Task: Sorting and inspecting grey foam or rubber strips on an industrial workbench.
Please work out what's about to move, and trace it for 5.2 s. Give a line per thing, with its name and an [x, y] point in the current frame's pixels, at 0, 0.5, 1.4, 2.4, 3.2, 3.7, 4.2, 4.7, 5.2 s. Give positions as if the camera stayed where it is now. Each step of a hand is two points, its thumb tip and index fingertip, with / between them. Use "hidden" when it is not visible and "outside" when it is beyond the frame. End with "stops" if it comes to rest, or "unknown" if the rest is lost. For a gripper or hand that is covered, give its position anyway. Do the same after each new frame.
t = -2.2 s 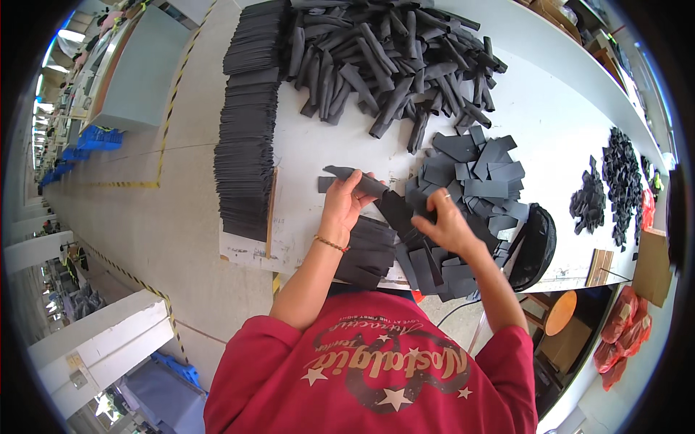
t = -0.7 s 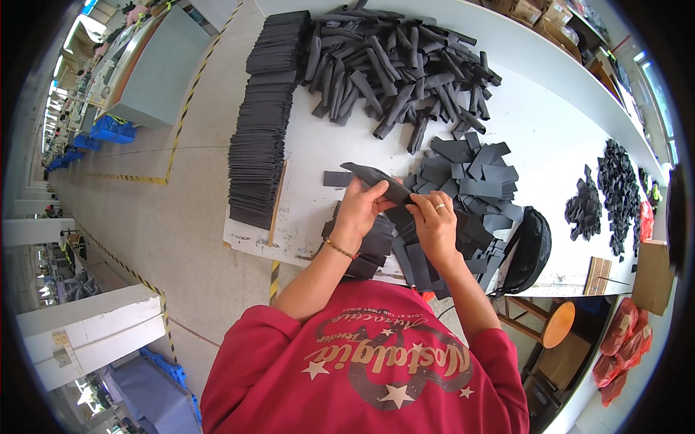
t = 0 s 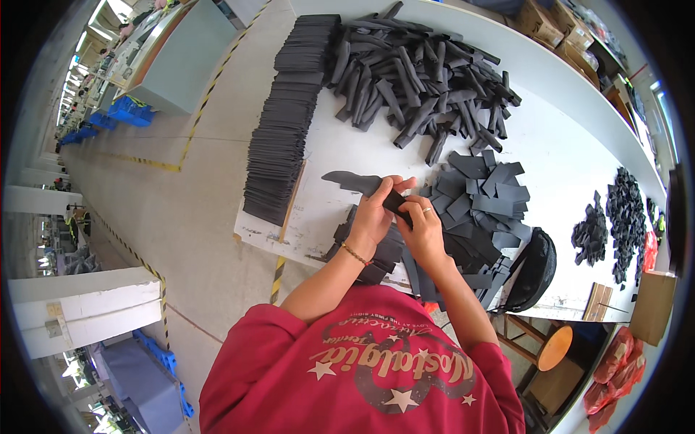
grey fabric sleeve: [368, 187] [368, 188] [343, 177] [337, 173] [334, 176] [332, 180] [336, 182] [334, 183] [338, 168]
left hand: [388, 178]/[401, 179] [387, 180]/[401, 178] [369, 170]/[385, 168] [367, 163]/[381, 158] [361, 166]/[374, 161] [333, 151]/[348, 150] [339, 154]/[355, 154] [333, 155]/[348, 154] [318, 149]/[333, 141]
right hand: [404, 221]/[407, 209] [401, 221]/[406, 208] [396, 217]/[400, 213] [398, 207]/[400, 203] [392, 209]/[392, 206] [386, 218]/[387, 216] unknown

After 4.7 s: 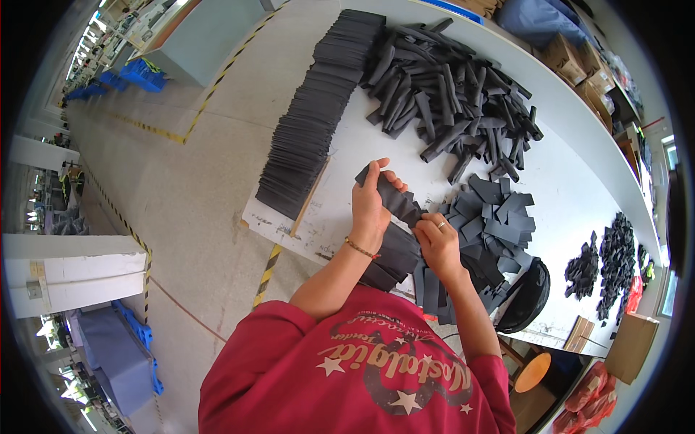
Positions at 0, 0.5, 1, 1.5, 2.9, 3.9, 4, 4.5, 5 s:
grey fabric sleeve: [390, 194] [386, 184] [405, 188] [399, 190] [380, 185] stops
grey fabric sleeve: [445, 140] [445, 140] [445, 140] [445, 140] [445, 140] [437, 166] [428, 170] [413, 176] [414, 175]
flat grey insert strip: hidden hidden hidden hidden hidden [455, 213] [449, 213] [442, 219] [442, 209]
left hand: [374, 161]/[387, 162] [363, 152]/[377, 146] [375, 168]/[379, 172] [376, 177]/[376, 180] [414, 151]/[413, 149] [437, 165]/[433, 168] [427, 169]/[426, 170] [413, 178]/[413, 173] [412, 170]/[420, 175]
right hand: [417, 231]/[420, 227] [430, 206]/[424, 212] [428, 213]/[434, 205] [427, 203]/[424, 203] [511, 201]/[516, 208] [453, 226]/[468, 228] [446, 227]/[462, 227] [442, 230]/[450, 218] [447, 225]/[451, 212]

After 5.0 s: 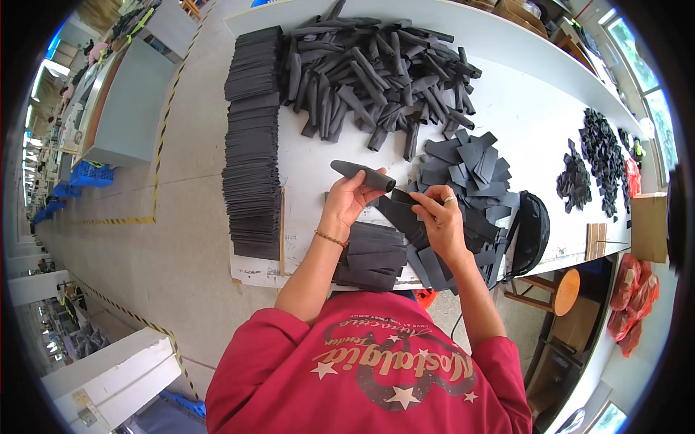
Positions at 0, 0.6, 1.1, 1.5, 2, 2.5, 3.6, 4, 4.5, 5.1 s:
grey fabric sleeve: [364, 176] [370, 179] [348, 185] [354, 187] [353, 180] [350, 180] [340, 179] [353, 180] [358, 190] [358, 200]
flat grey insert strip: [405, 197] [419, 196] [393, 212] hidden hidden hidden hidden hidden hidden hidden
left hand: [361, 169]/[372, 170] [376, 180]/[380, 165] [373, 180]/[389, 178] [376, 179]/[391, 177] [359, 171]/[377, 164] [358, 172]/[375, 167] [335, 165]/[353, 156] [324, 171]/[328, 177] [325, 181]/[330, 183] [322, 182]/[318, 182]
right hand: [417, 210]/[415, 196] [411, 210]/[415, 187] [392, 222]/[400, 206] [397, 221]/[403, 209] [394, 210]/[399, 207] [392, 206]/[394, 202] [373, 195]/[375, 191] [400, 190]/[394, 179] [388, 190]/[389, 192] [392, 197]/[395, 196]

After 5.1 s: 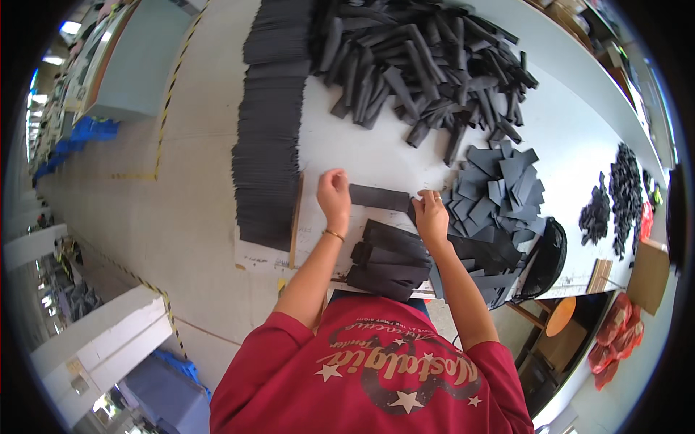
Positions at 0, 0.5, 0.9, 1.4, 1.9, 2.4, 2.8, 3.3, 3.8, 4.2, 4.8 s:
grey fabric sleeve: [380, 197] [362, 197] stops
grey fabric sleeve: hidden [356, 91] [350, 133] [382, 177] [395, 186] [404, 198] [388, 198] [375, 198] [385, 205] stops
flat grey insert strip: hidden hidden hidden [503, 212] [429, 228] [446, 226] [425, 235] hidden hidden hidden hidden
left hand: [342, 171]/[338, 171] [355, 102]/[350, 100] [352, 133]/[348, 133] [382, 176]/[385, 174] [395, 184]/[399, 180] [411, 203]/[407, 188] [408, 197]/[426, 198] [391, 193]/[411, 191] [396, 193]/[415, 190] [402, 195]/[420, 193] [402, 198]/[419, 194]
right hand: [418, 200]/[422, 198] [526, 196]/[527, 198] [510, 187]/[511, 184] [498, 225]/[510, 223] [435, 245]/[441, 229] [432, 235]/[442, 223] [421, 242]/[427, 231] [411, 244]/[419, 234] [419, 247]/[425, 237] [424, 243]/[427, 239] [422, 239]/[424, 235]

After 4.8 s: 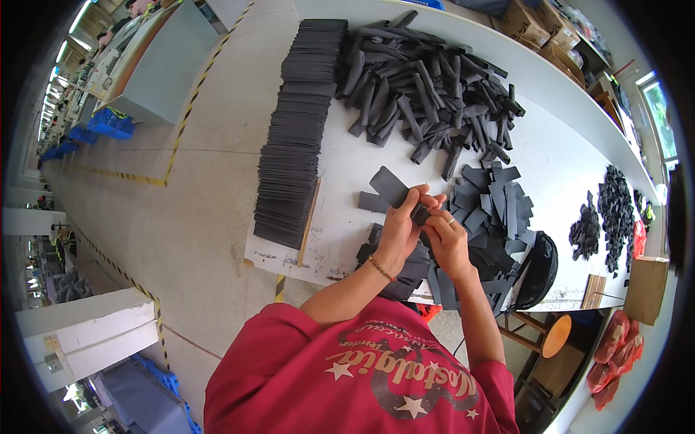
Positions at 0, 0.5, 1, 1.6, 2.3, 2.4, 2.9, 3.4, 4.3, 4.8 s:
grey fabric sleeve: [400, 193] [394, 192] [391, 193] [384, 194] [389, 186] [400, 189] [381, 181] [402, 184] [383, 199] [392, 200]
left hand: [412, 188]/[426, 188] [409, 188]/[424, 188] [396, 174]/[407, 169] [385, 175]/[399, 172] [361, 163]/[378, 158] [367, 165]/[385, 160] [342, 151]/[359, 144] [384, 182]/[381, 185] [365, 202]/[358, 202] [356, 128]/[352, 130]
right hand: [427, 227]/[429, 222] [422, 225]/[425, 220] [419, 228]/[422, 224] [414, 226]/[417, 221] [436, 228]/[442, 224] [419, 219]/[429, 209] [412, 217]/[416, 203] [431, 208]/[431, 190] [407, 208]/[409, 205] [465, 213]/[466, 213]

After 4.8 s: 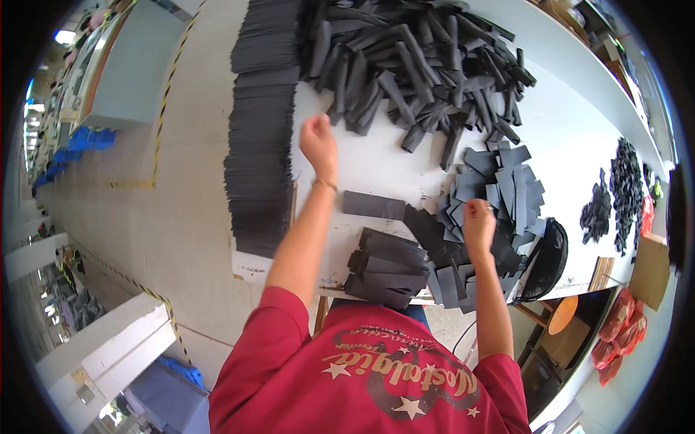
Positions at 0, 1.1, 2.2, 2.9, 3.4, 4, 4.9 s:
grey fabric sleeve: hidden [366, 134] [375, 193] [385, 216] [365, 220] [384, 226] [381, 223]
flat grey insert strip: hidden [505, 206] [426, 241] [429, 244] [413, 254] hidden hidden
left hand: [327, 117]/[323, 119] [357, 127]/[352, 122] [379, 188]/[380, 184] [402, 213]/[406, 205] [392, 215]/[408, 214] [384, 210]/[403, 203] [385, 201]/[393, 204]
right hand: [466, 205]/[467, 205] [501, 217]/[509, 217] [423, 256]/[435, 233] [414, 249]/[429, 228] [407, 263]/[418, 253] [422, 266]/[428, 264] [427, 271]/[433, 270]

